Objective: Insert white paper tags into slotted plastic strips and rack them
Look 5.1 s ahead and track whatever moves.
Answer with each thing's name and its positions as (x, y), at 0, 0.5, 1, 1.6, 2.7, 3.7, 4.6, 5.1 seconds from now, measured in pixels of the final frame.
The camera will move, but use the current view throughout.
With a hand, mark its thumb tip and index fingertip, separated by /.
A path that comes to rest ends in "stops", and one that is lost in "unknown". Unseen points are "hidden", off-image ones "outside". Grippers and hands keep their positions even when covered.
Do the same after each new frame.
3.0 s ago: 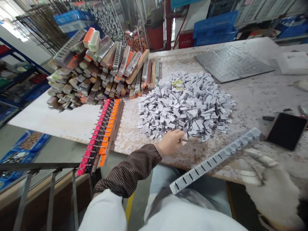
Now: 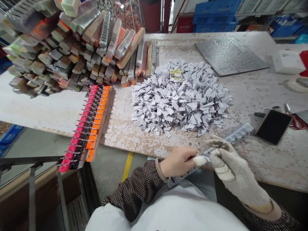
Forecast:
left hand: (209, 162)/(196, 163) (227, 189)/(203, 181) (212, 175)/(196, 168) (171, 134)/(170, 133) (222, 200)/(195, 189) (164, 141)/(164, 138) (206, 170)/(194, 170) (216, 180)/(192, 177)
right hand: (212, 154)/(212, 160) (219, 174)/(216, 168) (217, 168)/(218, 171) (211, 152)/(212, 154) (215, 177)/(211, 169) (206, 157)/(208, 159) unknown

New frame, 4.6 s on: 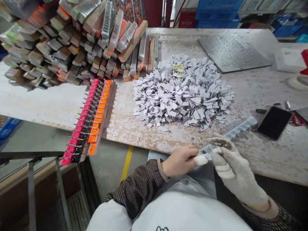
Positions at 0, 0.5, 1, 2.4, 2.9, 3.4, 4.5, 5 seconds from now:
light grey slotted strip: (216, 147) (216, 145) (216, 145) (222, 142) (223, 140) (223, 140) (224, 137) (224, 136)
left hand: (210, 162)/(198, 163) (220, 172)/(195, 170) (182, 144)/(178, 138) (214, 164)/(199, 163) (220, 174)/(195, 171) (175, 135)/(171, 132) (208, 164)/(201, 155) (232, 199)/(204, 186)

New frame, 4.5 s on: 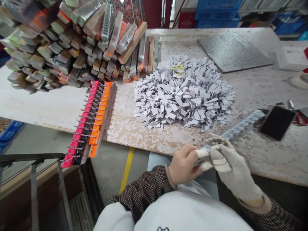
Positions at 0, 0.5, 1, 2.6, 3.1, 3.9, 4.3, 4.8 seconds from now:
left hand: (209, 165)/(202, 156) (233, 202)/(204, 188) (210, 177)/(198, 172) (205, 171)/(196, 158) (226, 207)/(204, 200) (153, 126)/(153, 124) (154, 130)/(155, 129) (188, 155)/(181, 151)
right hand: (211, 150)/(210, 156) (220, 173)/(214, 165) (211, 169)/(210, 168) (203, 155)/(202, 159) unknown

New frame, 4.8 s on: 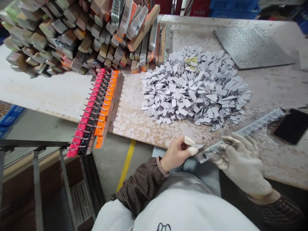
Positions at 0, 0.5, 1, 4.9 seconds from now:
light grey slotted strip: (242, 133) (107, 111) stops
green-grey slotted strip: (167, 43) hidden hidden (179, 37)
left hand: (203, 152)/(192, 148) (239, 193)/(204, 179) (230, 193)/(200, 182) (177, 50)/(172, 46)
right hand: (211, 152)/(218, 151) (228, 171)/(223, 164) (219, 177)/(213, 170) unknown

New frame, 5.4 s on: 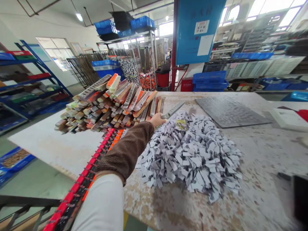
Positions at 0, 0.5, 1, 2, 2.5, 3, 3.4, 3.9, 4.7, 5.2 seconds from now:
green-grey slotted strip: (172, 111) (231, 225) outside outside outside outside outside outside outside outside
left hand: (171, 123)/(167, 121) outside/(187, 229) outside outside outside outside/(230, 225) outside/(229, 228) (246, 207)/(240, 197) outside/(252, 228) outside

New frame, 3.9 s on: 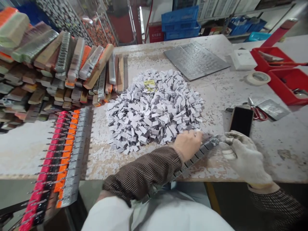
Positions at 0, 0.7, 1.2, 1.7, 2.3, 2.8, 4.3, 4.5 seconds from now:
green-grey slotted strip: (183, 168) (182, 172) (182, 169) (182, 169) (176, 172) (175, 174) (180, 165) (179, 166)
left hand: (200, 143)/(197, 138) (208, 163)/(201, 155) (232, 209)/(202, 198) (220, 184)/(201, 184) (192, 129)/(190, 130) (193, 137)/(193, 138) (214, 195)/(192, 191) (197, 183)/(188, 164)
right hand: (221, 145)/(223, 145) (214, 156)/(211, 156) (218, 183)/(209, 177) unknown

